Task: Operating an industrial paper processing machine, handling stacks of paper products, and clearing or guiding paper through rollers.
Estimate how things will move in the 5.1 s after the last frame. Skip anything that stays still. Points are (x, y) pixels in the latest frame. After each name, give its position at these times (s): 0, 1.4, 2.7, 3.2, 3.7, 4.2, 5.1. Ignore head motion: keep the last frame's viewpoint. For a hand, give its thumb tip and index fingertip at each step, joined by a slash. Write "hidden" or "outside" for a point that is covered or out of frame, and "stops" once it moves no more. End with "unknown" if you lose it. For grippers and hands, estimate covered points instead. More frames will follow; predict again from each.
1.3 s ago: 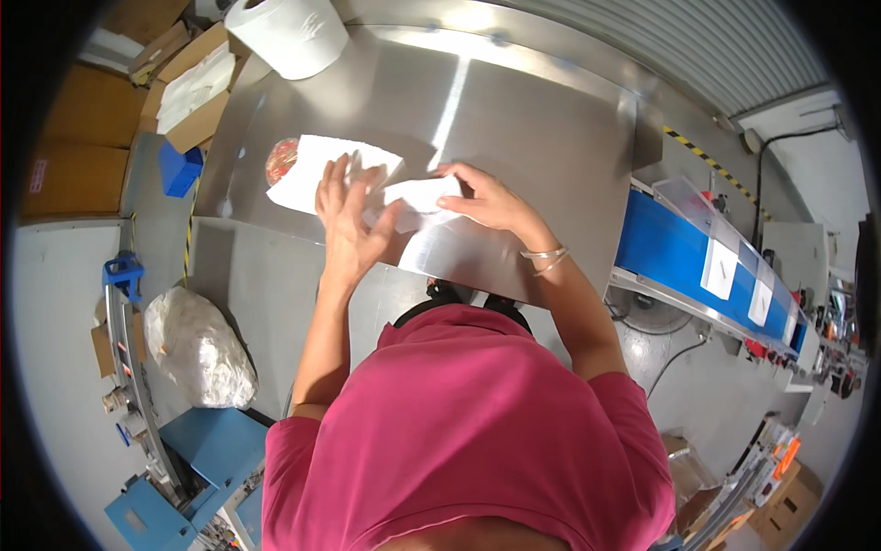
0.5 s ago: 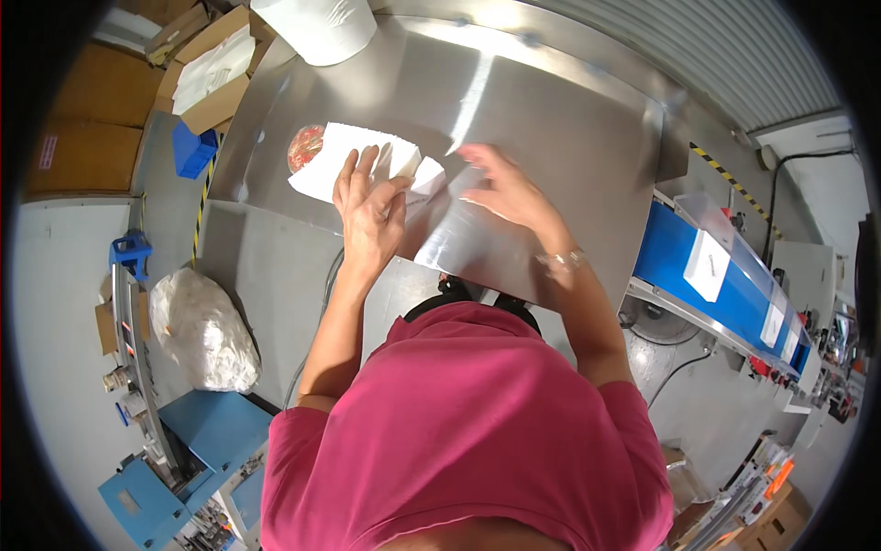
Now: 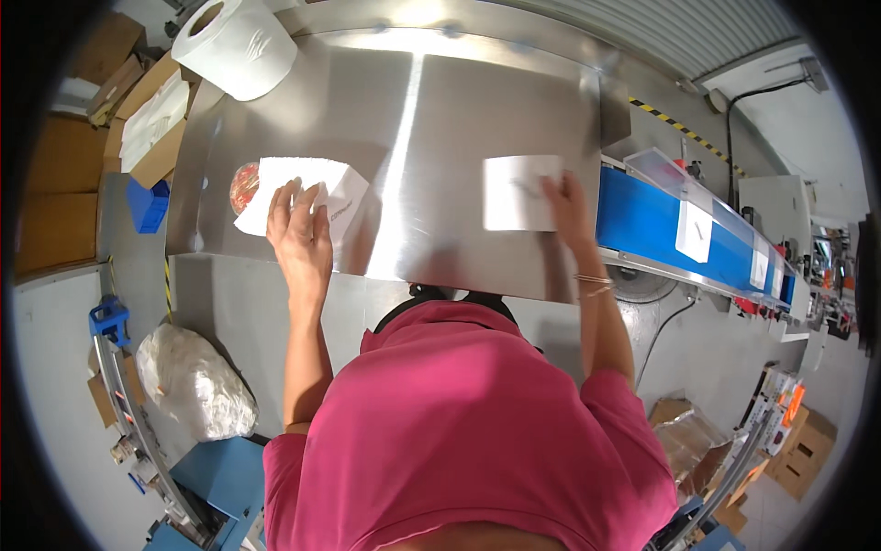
short stack of white napkins: (303, 196) (295, 192) (286, 185) (291, 178) (496, 211) (526, 208) (509, 203)
small white napkin bundle: (520, 193) (728, 252) (728, 252) hidden hidden hidden hidden
small white napkin bundle: hidden (629, 195) (750, 265) (750, 265) (750, 265) (750, 265) hidden
small white napkin bundle: hidden hidden hidden (359, 201) (573, 218) (666, 218) (750, 263)
left hand: (318, 212)/(315, 188) (313, 209)/(311, 187) (311, 205)/(312, 188) (306, 205)/(266, 174) (465, 221)/(443, 196) (486, 231)/(499, 201) (466, 226)/(472, 196)
right hand: (541, 180)/(545, 184) (634, 190)/(663, 185) (515, 165)/(528, 142) (375, 181)/(377, 162) (576, 194)/(584, 199) (667, 201)/(697, 202) (629, 207)/(631, 215)

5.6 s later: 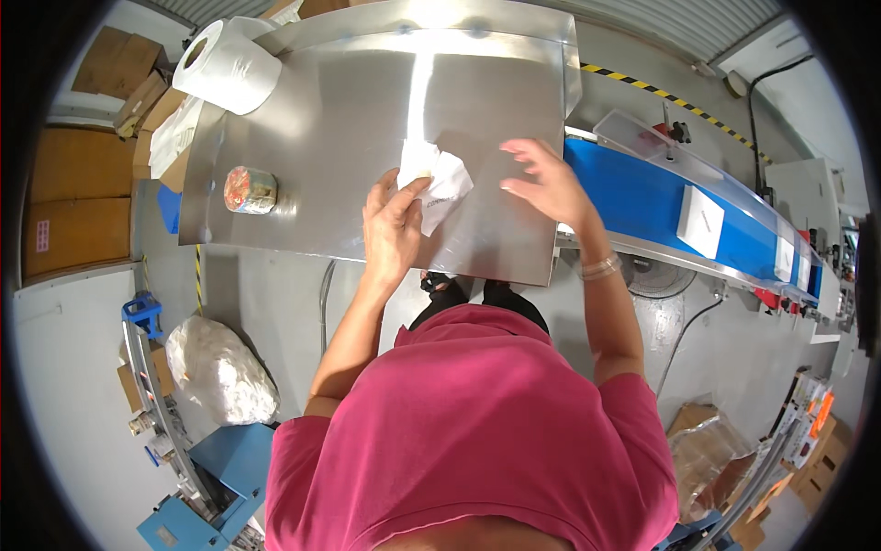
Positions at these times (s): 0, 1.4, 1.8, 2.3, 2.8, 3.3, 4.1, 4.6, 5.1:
short stack of white napkins: (435, 180) (586, 219) (634, 190) (721, 232) (721, 232) hidden hidden hidden hidden
left hand: (416, 207)/(425, 181) (563, 205)/(576, 179) (540, 182)/(539, 154) (505, 219)/(513, 205) (519, 199)/(530, 188) (521, 454)/(538, 461) outside outside outside
right hand: (507, 186)/(508, 149) (597, 210)/(586, 187) (645, 181)/(661, 183) (586, 296)/(606, 299) (442, 380)/(443, 378) (381, 436)/(379, 429) (424, 542)/(429, 537) outside outside

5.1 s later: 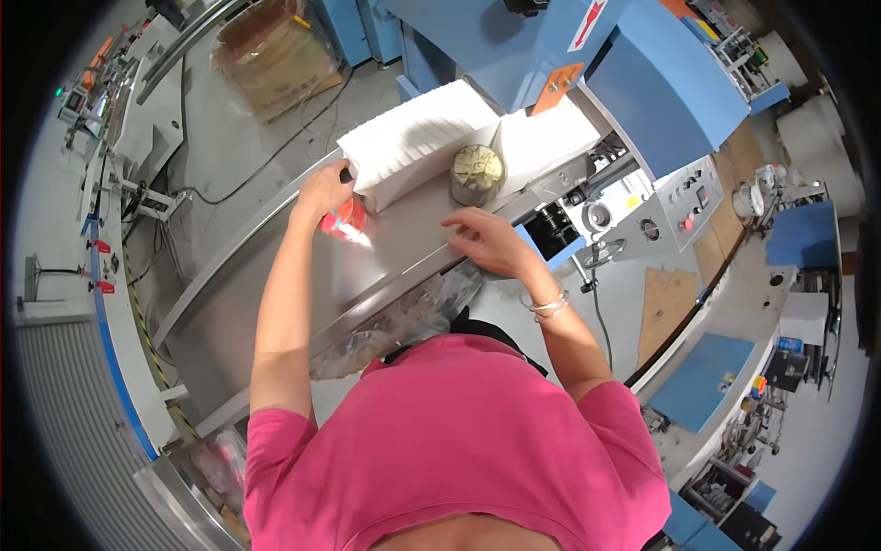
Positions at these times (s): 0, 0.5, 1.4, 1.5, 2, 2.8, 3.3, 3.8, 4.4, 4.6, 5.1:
long stack of white napkins: (417, 139) (412, 141) (424, 142) (422, 141) (422, 141) (423, 142) (423, 141) (420, 143) (310, 200) (256, 259) (286, 288)
red can: (346, 218) (346, 218) (346, 218) (346, 218) (346, 218) (346, 218) (346, 218) (346, 218) (346, 218) (346, 218) (355, 235)
left hand: (352, 182)/(346, 164) (360, 178)/(352, 165) (367, 171)/(366, 171) (367, 169)/(366, 168) (367, 168)/(367, 168) (368, 169)/(367, 169) (364, 166)/(366, 169) (395, 149)/(378, 153) (289, 201)/(297, 194) (241, 254)/(246, 242) (275, 293)/(268, 285)
right hand: (453, 243)/(446, 224) (463, 214)/(461, 189) (469, 94)/(476, 94) (469, 94)/(477, 96) (468, 100)/(479, 100) (468, 100)/(482, 95) (467, 98)/(484, 93) (446, 108)/(468, 113) (327, 168)/(345, 166) (272, 233)/(290, 230) (311, 287)/(334, 247)

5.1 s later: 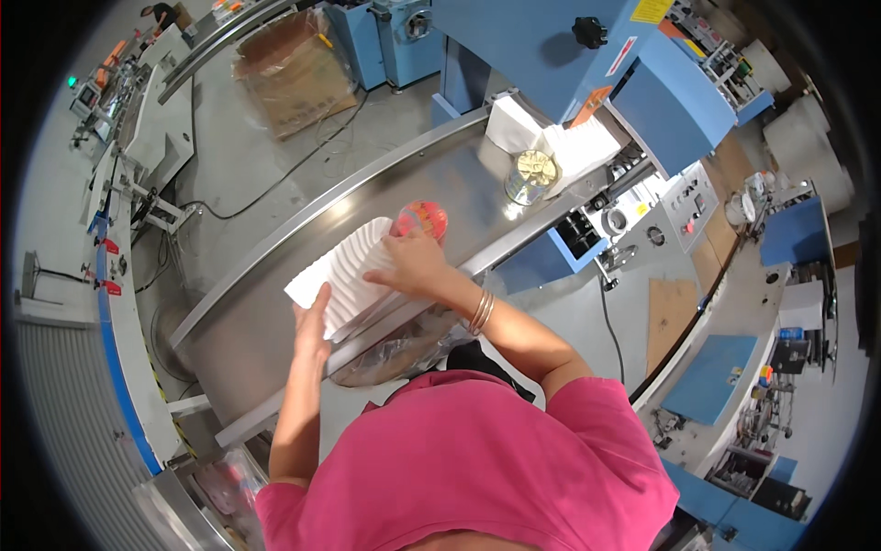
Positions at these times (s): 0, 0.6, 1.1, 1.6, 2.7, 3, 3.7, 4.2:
long stack of white napkins: (347, 275) (429, 189) (411, 210) (334, 270) (208, 527) outside outside (205, 541)
red can: (420, 226) (489, 139) (492, 147) (492, 147) hidden hidden hidden hidden
left hand: (327, 286)/(310, 283) (407, 195)/(382, 202) (390, 212)/(359, 223) (328, 293)/(314, 271) (211, 538)/(220, 543) outside outside outside
right hand: (369, 278)/(390, 242) (450, 175)/(475, 156) (440, 196)/(455, 172) (358, 272)/(355, 251) (198, 519)/(187, 510) (198, 547)/(195, 543) outside/(212, 544) (189, 531)/(189, 524)

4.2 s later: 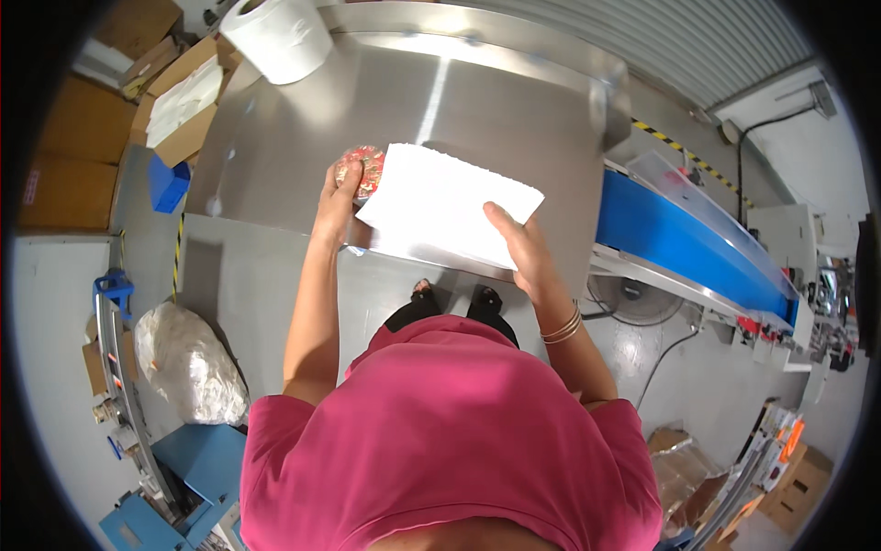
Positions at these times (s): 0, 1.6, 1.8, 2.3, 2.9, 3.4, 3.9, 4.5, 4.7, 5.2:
long stack of white napkins: (449, 204) (474, 209) (473, 206) (464, 206) (462, 202) (457, 204) (450, 200) stops
small white napkin bundle: hidden (631, 217) (667, 224) (724, 259) (724, 259) (724, 259) hidden hidden hidden hidden
small white napkin bundle: hidden hidden hidden (608, 231) (787, 298) (787, 298) (787, 298) (787, 298) (787, 298) hidden
small white napkin bundle: hidden hidden hidden hidden (599, 225) (606, 225) (747, 271) stops
small white napkin bundle: hidden hidden hidden hidden hidden hidden (670, 230) (656, 217) (777, 276) (777, 276)
small white napkin bundle: hidden hidden hidden hidden hidden hidden hidden hidden (511, 212) (584, 208)
left hand: (357, 159)/(357, 157) (518, 247)/(523, 220) (517, 248)/(526, 224) (506, 242)/(504, 213) (501, 242)/(514, 224) (495, 235)/(492, 210) (493, 238)/(503, 221) (483, 234)/(490, 212) (484, 235)/(490, 217) (473, 229)/(474, 206)
right hand: (490, 208)/(499, 186) (637, 214)/(649, 208) (668, 217)/(694, 217) (597, 209)/(596, 215) (539, 230)/(543, 196) (585, 204)/(587, 204) (567, 223)/(568, 194) (651, 207)/(659, 211) (593, 212)/(604, 182) (601, 199)/(602, 199)

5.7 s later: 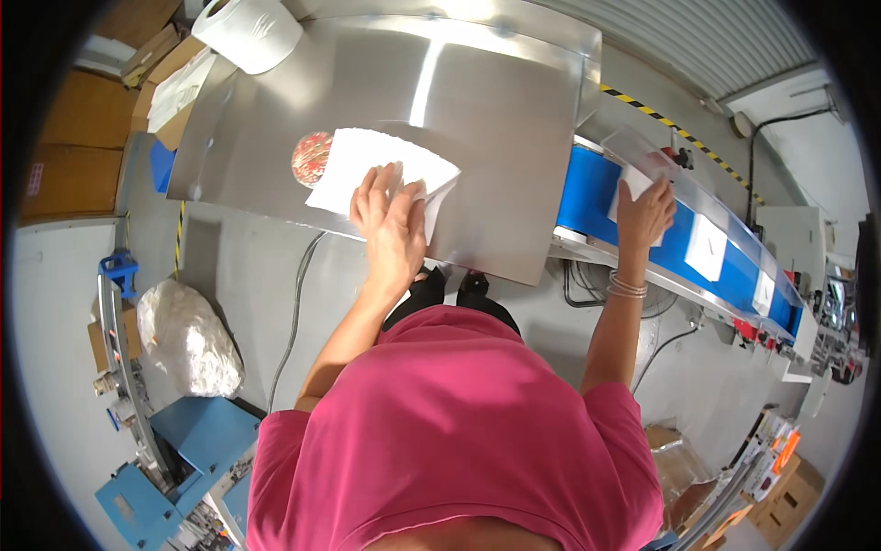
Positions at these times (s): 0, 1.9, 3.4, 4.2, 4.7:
long stack of white napkins: (383, 174) (370, 172) (368, 167) (365, 155) (366, 164)
small white napkin bundle: hidden hidden (497, 184) (692, 241) (692, 241)
small white napkin bundle: hidden hidden hidden (406, 172) (619, 195)
left hand: (414, 208)/(418, 187) (393, 199)/(397, 181) (369, 188)/(363, 163) (378, 190)/(372, 165) (360, 184)/(356, 161)
right hand: (622, 181)/(659, 171) (570, 180)/(590, 160) (527, 171)/(529, 170) (417, 185)/(418, 155) (635, 190)/(652, 195)

